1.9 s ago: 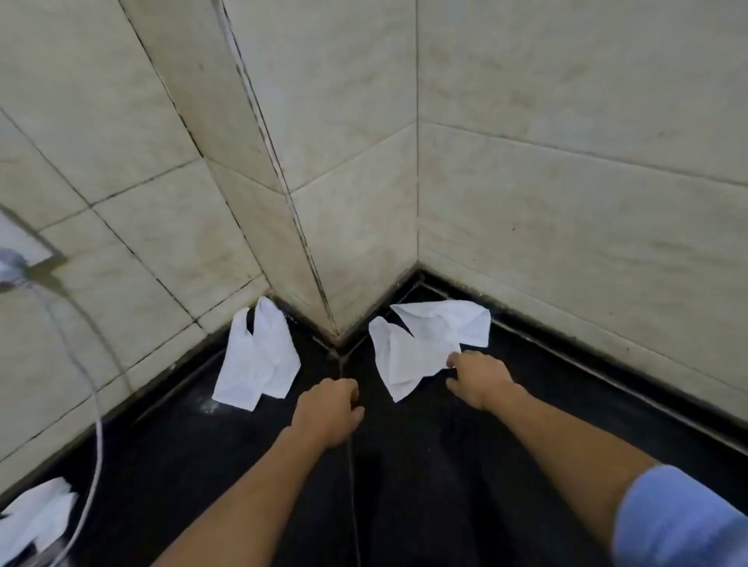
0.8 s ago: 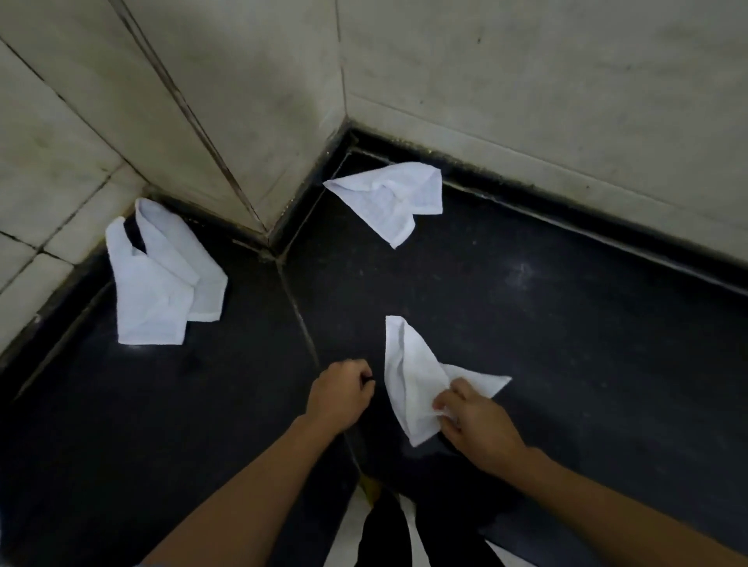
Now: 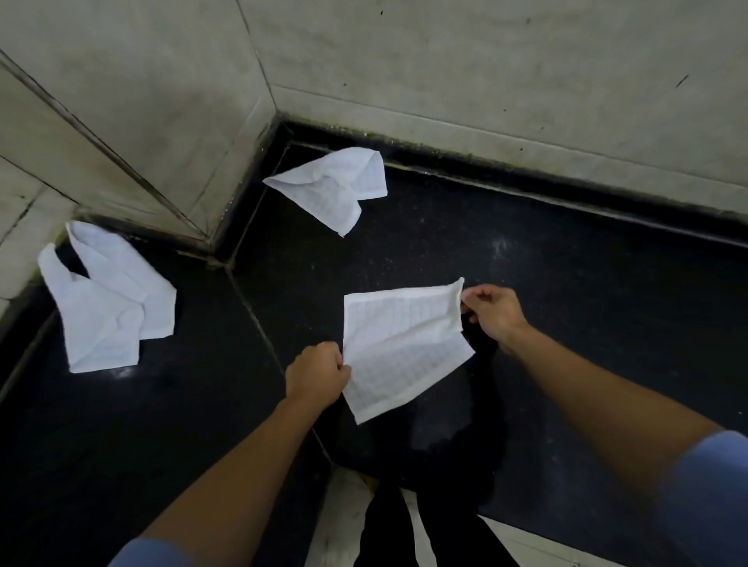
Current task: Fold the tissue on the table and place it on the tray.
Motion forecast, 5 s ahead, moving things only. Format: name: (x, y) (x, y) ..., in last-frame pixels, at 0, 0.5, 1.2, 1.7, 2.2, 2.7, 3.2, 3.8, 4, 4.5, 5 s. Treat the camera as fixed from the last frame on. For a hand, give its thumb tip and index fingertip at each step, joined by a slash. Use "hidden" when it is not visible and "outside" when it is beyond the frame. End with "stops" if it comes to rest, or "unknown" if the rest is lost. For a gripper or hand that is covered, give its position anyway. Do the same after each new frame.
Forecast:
white tissue: (400, 345) (400, 338) (404, 358) (405, 370) (415, 349) (410, 337) (409, 338) (409, 338) (382, 337) (361, 333) (370, 337)
left hand: (347, 362)/(337, 362) (365, 322)/(360, 293) (389, 444)/(376, 425) (371, 462)/(365, 437) (354, 350)/(353, 354) (352, 313)/(341, 314) (356, 367)/(351, 373) (356, 352)/(355, 322) (327, 348)/(325, 328) (306, 351)/(301, 335) (347, 367)/(349, 320)
right hand: (465, 294)/(461, 301) (438, 350)/(451, 294) (464, 420)/(454, 402) (467, 430)/(461, 429) (481, 348)/(483, 351) (468, 313)/(479, 308) (485, 371)/(487, 370) (458, 332)/(459, 333) (414, 320)/(421, 315) (340, 343)/(355, 320) (399, 360)/(401, 328)

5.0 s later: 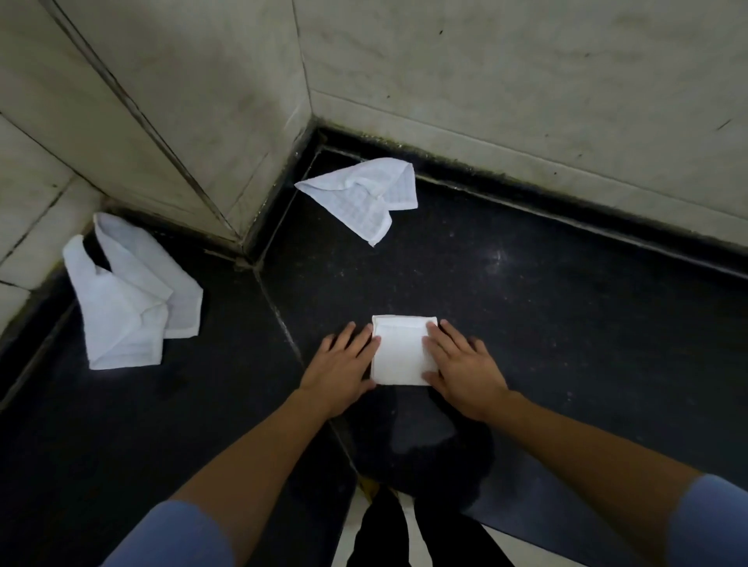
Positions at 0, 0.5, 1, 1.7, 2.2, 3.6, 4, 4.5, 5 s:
white tissue: (403, 350) (402, 363) (578, 400) outside outside outside outside outside outside
left hand: (376, 378)/(379, 330) (334, 377)/(331, 352) (441, 361)/(432, 342) outside outside outside outside outside outside
right hand: (427, 373)/(429, 341) (406, 344)/(410, 329) (562, 368)/(570, 361) outside outside outside outside outside outside

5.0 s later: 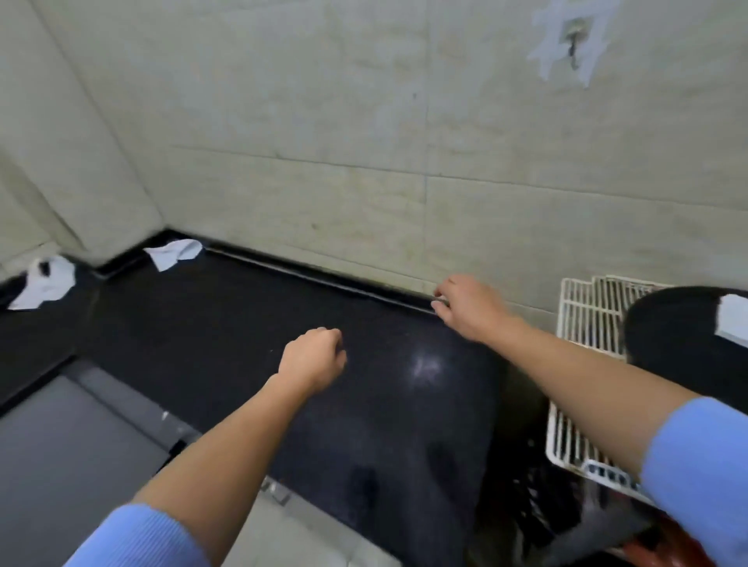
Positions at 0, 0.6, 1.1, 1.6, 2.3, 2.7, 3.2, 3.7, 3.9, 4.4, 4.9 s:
white tissue: (173, 253) (173, 253) (173, 253) (173, 253) (173, 253) (170, 257) (133, 278) (119, 307) (126, 311) (139, 305) (140, 306)
left hand: (343, 350)/(338, 347) (87, 363)/(88, 362) (73, 296)/(74, 298) (42, 275)/(46, 276) (77, 276)/(78, 278) (88, 284)/(90, 287) (86, 288)/(87, 291) (100, 311)/(110, 309) (107, 323)/(119, 312) (102, 322)/(114, 313) (108, 336)/(115, 328)
right hand: (431, 301)/(437, 296) (178, 311)/(188, 303) (148, 263)/(157, 258) (121, 258)/(130, 255) (150, 259)/(160, 258) (172, 260)/(182, 259) (135, 286)/(139, 286) (132, 312)/(139, 308) (145, 307)/(151, 306) (177, 287)/(183, 286) (149, 332)/(152, 325)

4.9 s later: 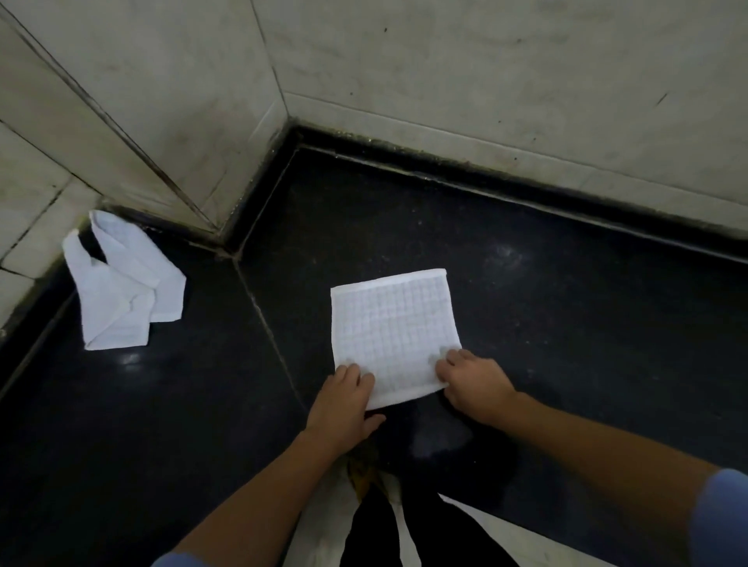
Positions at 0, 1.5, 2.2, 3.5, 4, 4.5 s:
white tissue: (394, 336) (400, 330) (402, 334) (372, 340) (373, 345) (439, 353)
left hand: (383, 414)/(370, 387) (366, 362)/(366, 367) (353, 361)/(356, 333) (357, 364)/(356, 323) (300, 374)/(300, 350) (335, 363)/(338, 346)
right hand: (455, 395)/(448, 378) (428, 350)/(427, 350) (451, 323)/(455, 319) (391, 348)/(396, 310) (372, 326)/(370, 306) (438, 352)/(447, 334)

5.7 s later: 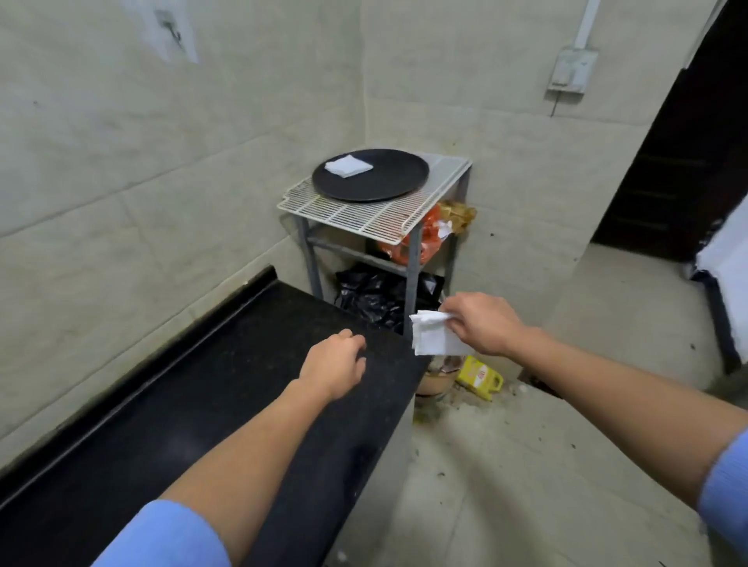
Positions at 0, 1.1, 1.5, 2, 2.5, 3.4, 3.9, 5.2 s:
white tissue: (435, 334) (402, 148) (361, 148) (346, 170) (345, 166) hidden hidden hidden
left hand: (365, 354)/(363, 344) (377, 181)/(370, 180) (358, 183)/(349, 181) (355, 183)/(347, 189) (352, 185)/(343, 185) outside outside unknown
right hand: (450, 316)/(439, 313) (402, 131)/(395, 132) (358, 133)/(353, 134) (340, 158)/(334, 156) (340, 169)/(330, 161) (308, 416)/(280, 423) outside unknown

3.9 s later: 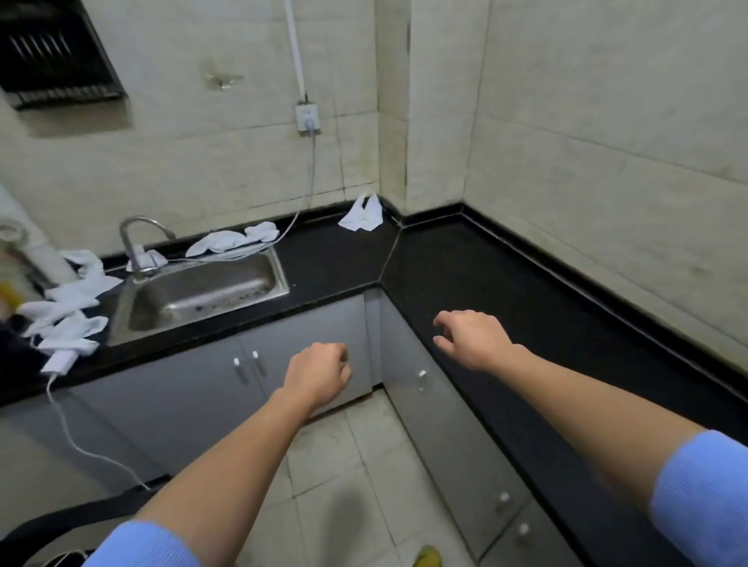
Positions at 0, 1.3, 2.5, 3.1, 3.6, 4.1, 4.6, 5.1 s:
white tissue: (353, 216) (353, 216) (340, 208) (329, 256) (332, 254) (335, 259) (333, 260) (329, 250)
left hand: (346, 361)/(344, 358) (304, 216)/(304, 218) (299, 225)/(298, 228) (301, 252)/(301, 255) (319, 257)/(317, 260) (330, 256)/(323, 253) (307, 253)/(303, 250) (303, 239)/(299, 236)
right hand: (433, 334)/(434, 321) (353, 218)/(356, 215) (338, 206)/(338, 207) (338, 254)/(333, 254) (348, 251)/(349, 254) (345, 254)/(348, 256) (360, 247)/(365, 246) (340, 227)/(342, 224)

